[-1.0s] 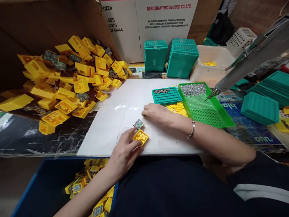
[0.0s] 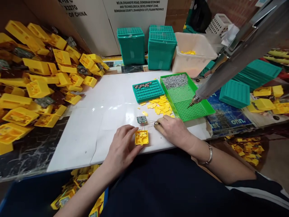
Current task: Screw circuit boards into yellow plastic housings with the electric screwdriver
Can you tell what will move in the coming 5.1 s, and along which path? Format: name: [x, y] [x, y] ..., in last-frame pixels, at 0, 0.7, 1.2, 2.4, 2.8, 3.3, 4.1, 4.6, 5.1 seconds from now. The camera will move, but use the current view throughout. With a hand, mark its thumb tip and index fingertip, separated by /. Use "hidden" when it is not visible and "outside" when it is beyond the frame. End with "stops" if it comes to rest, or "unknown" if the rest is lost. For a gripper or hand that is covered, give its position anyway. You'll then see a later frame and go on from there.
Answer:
grey electric screwdriver: [244, 54] [244, 54] [244, 54] [244, 54] [244, 54] [244, 54] [244, 54] [244, 54] [223, 25]
yellow plastic housing: [142, 137] [146, 132] [145, 129] [138, 125] [139, 126] [140, 127] [142, 131] [144, 132] [152, 130]
small circuit board: [142, 120] [147, 120] [151, 120] hidden [143, 136] [144, 141] [142, 131] [143, 131] [152, 130]
left hand: [140, 143]/[141, 129] [153, 140]/[149, 127] [153, 133]/[145, 123] [142, 125]/[139, 117] [144, 128]/[141, 120] [146, 128]/[141, 121] [141, 132]/[145, 121] [146, 132]/[148, 124] [152, 128]/[154, 121]
right hand: [156, 124]/[159, 125] [153, 136]/[150, 135] [154, 131]/[148, 132] [152, 136]/[141, 130] [152, 138]/[144, 135] [150, 145]/[146, 146] [145, 130]/[142, 129] [145, 131]/[145, 129] [218, 47]/[215, 38]

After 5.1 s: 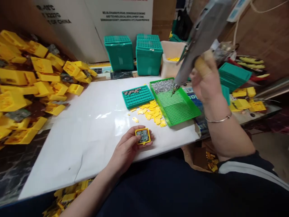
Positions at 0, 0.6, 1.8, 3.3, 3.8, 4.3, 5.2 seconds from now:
grey electric screwdriver: [201, 37] [191, 57] [216, 51] [231, 67] [225, 36] stops
yellow plastic housing: [143, 136] [153, 134] [152, 132] [151, 129] [137, 133] [133, 135] [131, 132]
small circuit board: [143, 136] [153, 134] [152, 132] [151, 129] hidden hidden hidden
left hand: [143, 134]/[145, 127] [152, 132]/[154, 125] [152, 131]/[153, 124] [153, 128]/[152, 121] [138, 130]/[141, 126] [135, 137]/[134, 128] [137, 134]/[134, 124]
right hand: [198, 57]/[194, 49] [168, 76]/[168, 75] [179, 75]/[177, 79] [192, 88]/[182, 78] [138, 92]/[136, 93] unknown

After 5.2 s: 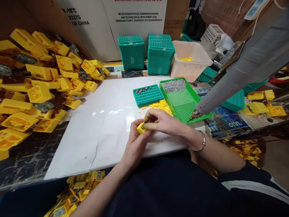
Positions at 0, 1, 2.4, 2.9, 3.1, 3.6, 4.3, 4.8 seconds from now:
grey electric screwdriver: [248, 63] [248, 63] [248, 63] [248, 63] [248, 63] [248, 63] [213, 54] [203, 60]
yellow plastic housing: [142, 128] [141, 127] [139, 132] [150, 128] [152, 130] [156, 130] [163, 130] [163, 129]
left hand: [148, 131]/[144, 121] [147, 131]/[142, 121] [139, 128]/[140, 124] [152, 131]/[152, 123] [155, 132]/[155, 124] [158, 135]/[161, 126] [167, 125]/[166, 123] [167, 125]/[166, 124]
right hand: [145, 122]/[146, 120] [144, 126]/[142, 128] [149, 129]/[144, 129] [154, 128]/[153, 124] [155, 130]/[153, 123] [153, 131]/[154, 125] [191, 76]/[186, 72] [182, 76]/[180, 74]

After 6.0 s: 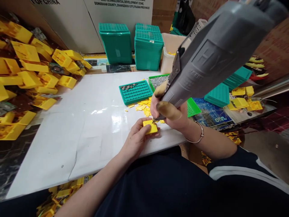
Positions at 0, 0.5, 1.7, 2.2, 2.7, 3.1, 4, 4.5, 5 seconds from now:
grey electric screwdriver: [210, 57] [222, 83] hidden [208, 29] stops
yellow plastic housing: [150, 127] [103, 174] hidden hidden hidden hidden hidden hidden hidden
yellow plastic housing: hidden hidden [97, 134] outside [98, 120] [121, 123] [140, 140] [141, 137] [135, 132]
small circuit board: hidden hidden [107, 123] [115, 125] [125, 129] [129, 127] [135, 125] [146, 122] [138, 116]
left hand: [152, 124]/[153, 120] [110, 155]/[118, 157] [100, 142]/[100, 140] outside [88, 115]/[103, 106] [123, 126]/[132, 116] [140, 147]/[137, 135] [147, 145]/[144, 132] [143, 135]/[137, 125]
right hand: [154, 100]/[150, 96] [201, 96]/[188, 92] unknown

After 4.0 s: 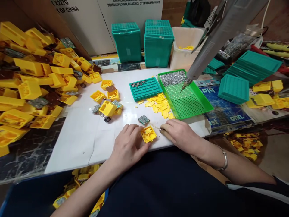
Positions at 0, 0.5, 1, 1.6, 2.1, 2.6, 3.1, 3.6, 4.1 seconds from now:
yellow plastic housing: [149, 134] [150, 132] [144, 127] [146, 135] [144, 126] [145, 125] [147, 129] [149, 127] [152, 128]
small circuit board: [144, 120] [155, 118] [147, 111] [152, 122] [157, 132] [152, 130] [146, 129] [149, 127] [152, 128]
left hand: [148, 141]/[146, 129] [156, 139]/[153, 127] [152, 129]/[146, 120] [153, 137]/[153, 127] [150, 129]/[150, 120] [149, 129]/[149, 120] [144, 128]/[151, 118] [149, 134]/[152, 118] [152, 126]/[155, 119]
right hand: [162, 130]/[161, 130] [157, 135]/[154, 133] [156, 128]/[150, 129] [158, 129]/[147, 126] [153, 135]/[143, 123] [154, 135]/[148, 132] [149, 128]/[144, 125] [150, 127]/[151, 123] unknown

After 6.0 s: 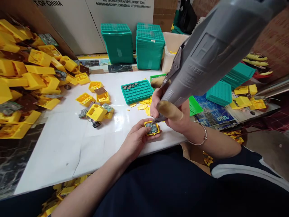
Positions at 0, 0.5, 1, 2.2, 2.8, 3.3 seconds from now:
grey electric screwdriver: hidden [189, 51] [236, 44] stops
yellow plastic housing: [152, 128] [152, 128] [131, 130] stops
left hand: [152, 128]/[154, 122] [154, 127]/[155, 121] [136, 125]/[134, 121] [140, 134]/[132, 120] [135, 125]/[135, 122] [134, 127]/[132, 122]

